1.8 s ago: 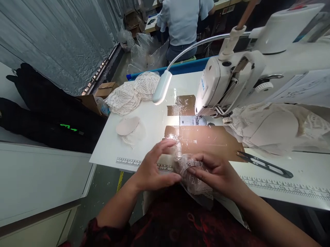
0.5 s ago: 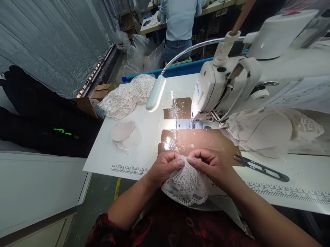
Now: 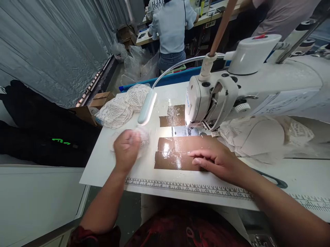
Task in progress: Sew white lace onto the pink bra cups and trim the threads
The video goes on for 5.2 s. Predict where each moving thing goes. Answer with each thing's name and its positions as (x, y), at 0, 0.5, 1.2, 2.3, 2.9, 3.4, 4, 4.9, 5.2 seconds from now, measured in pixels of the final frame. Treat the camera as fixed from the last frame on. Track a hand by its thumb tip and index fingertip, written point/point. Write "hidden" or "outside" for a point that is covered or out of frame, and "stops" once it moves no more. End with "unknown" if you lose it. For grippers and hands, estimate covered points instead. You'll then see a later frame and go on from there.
pink bra cup with white lace: (140, 138) (173, 136) (175, 133) (184, 158) (186, 165) (181, 159) (178, 150) (172, 147) (172, 147)
left hand: (142, 133)/(140, 141) (192, 149)/(188, 152) (189, 139)/(193, 139) (182, 167)/(194, 169) (188, 152)/(190, 141) (185, 146)/(190, 136) (187, 151)/(183, 154) (183, 156)/(194, 154) (183, 156)/(193, 153)
right hand: (195, 160)/(187, 158) (199, 147)/(192, 147) (201, 144)/(192, 138) (200, 149)/(191, 145) (200, 147)/(194, 147) (201, 145)/(193, 142) (204, 145)/(196, 144) (211, 162)/(197, 158) (208, 161)/(197, 158)

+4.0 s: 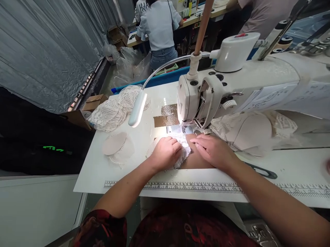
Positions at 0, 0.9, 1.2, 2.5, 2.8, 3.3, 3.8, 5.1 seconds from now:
pink bra cup with white lace: (173, 149) (168, 147) (168, 146) (167, 137) (167, 134) (167, 133) (166, 133) (165, 130)
left hand: (182, 149)/(178, 153) (178, 155)/(188, 152) (178, 155)/(188, 152) (175, 143)/(183, 136) (177, 141)/(183, 135) (180, 137)/(175, 141) (180, 138)/(179, 140) (177, 139)/(184, 134)
right hand: (198, 143)/(191, 142) (205, 159)/(192, 156) (203, 158)/(192, 156) (197, 147)/(189, 146) (195, 144)/(187, 140) (196, 142)/(187, 140) (195, 146)/(186, 144) (196, 141)/(185, 136)

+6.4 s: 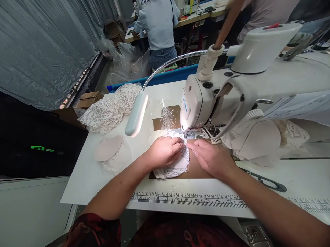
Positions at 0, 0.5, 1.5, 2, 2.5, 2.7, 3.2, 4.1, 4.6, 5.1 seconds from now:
pink bra cup with white lace: (174, 156) (174, 158) (174, 154) (172, 146) (169, 139) stops
left hand: (182, 152)/(184, 146) (183, 154)/(185, 143) (183, 152)/(186, 145) (181, 148)/(185, 142) (178, 144)/(183, 138) (178, 143)/(182, 136) (182, 154)/(185, 147) (185, 151)/(186, 143) (183, 149)/(185, 143) (185, 149)/(189, 139)

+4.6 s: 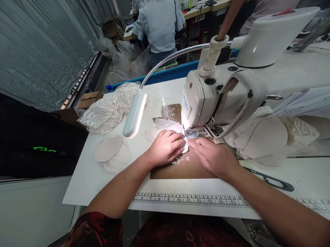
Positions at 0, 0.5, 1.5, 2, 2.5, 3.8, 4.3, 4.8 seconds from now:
pink bra cup with white lace: (169, 137) (169, 137) (170, 138) (170, 139) (169, 138) (167, 132) (163, 125) (153, 126)
left hand: (184, 149)/(186, 142) (186, 148)/(190, 138) (183, 156)/(183, 150) (178, 155)/(184, 150) (184, 159)/(189, 152) (179, 142)/(184, 138) (171, 135)/(174, 129) (139, 134)/(133, 125)
right hand: (199, 148)/(188, 143) (198, 149)/(189, 146) (201, 148)/(190, 144) (190, 148)/(189, 151) (195, 150)/(188, 150) (197, 147)/(186, 141) stops

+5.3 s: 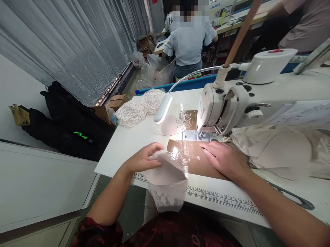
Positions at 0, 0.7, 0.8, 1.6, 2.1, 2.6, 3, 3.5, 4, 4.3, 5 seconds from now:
pink bra cup with white lace: (166, 177) (194, 165) (198, 167) (196, 164) (189, 160) (186, 154) (186, 155) (185, 153) (185, 151) (185, 149) (185, 142)
left hand: (163, 161)/(165, 153) (196, 148)/(194, 147) (199, 149)/(199, 147) (199, 154)/(201, 144) (194, 150)/(200, 140) (194, 151)/(200, 145) (197, 153)/(200, 147) (196, 151)/(201, 144) (196, 148)/(203, 144) (197, 147)/(203, 142) (196, 144)/(201, 138)
right hand: (208, 149)/(201, 146) (204, 160)/(216, 171) (206, 155)/(210, 162) (207, 149)/(203, 146) (206, 147)/(201, 143) (211, 145)/(204, 144) (214, 149)/(203, 148) (214, 149)/(202, 144) (211, 148)/(203, 145) (212, 148)/(202, 144) (209, 148)/(201, 144)

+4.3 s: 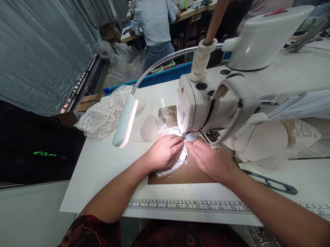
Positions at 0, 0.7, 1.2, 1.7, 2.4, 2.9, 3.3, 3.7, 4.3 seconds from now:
pink bra cup with white lace: (170, 152) (168, 144) (168, 141) stops
left hand: (182, 151)/(187, 144) (180, 148)/(184, 139) (181, 156)/(181, 146) (176, 148)/(173, 151) (178, 156)/(182, 146) (172, 153)/(181, 149) (173, 154)/(183, 152) (171, 155)/(183, 154) (176, 155)/(183, 150)
right hand: (197, 149)/(187, 144) (194, 149)/(186, 145) (196, 149)/(186, 145) (196, 151)/(184, 144) (200, 150)/(188, 144) (199, 157)/(186, 153) (200, 159)/(187, 157) (199, 159)/(187, 158) (197, 158)/(187, 157)

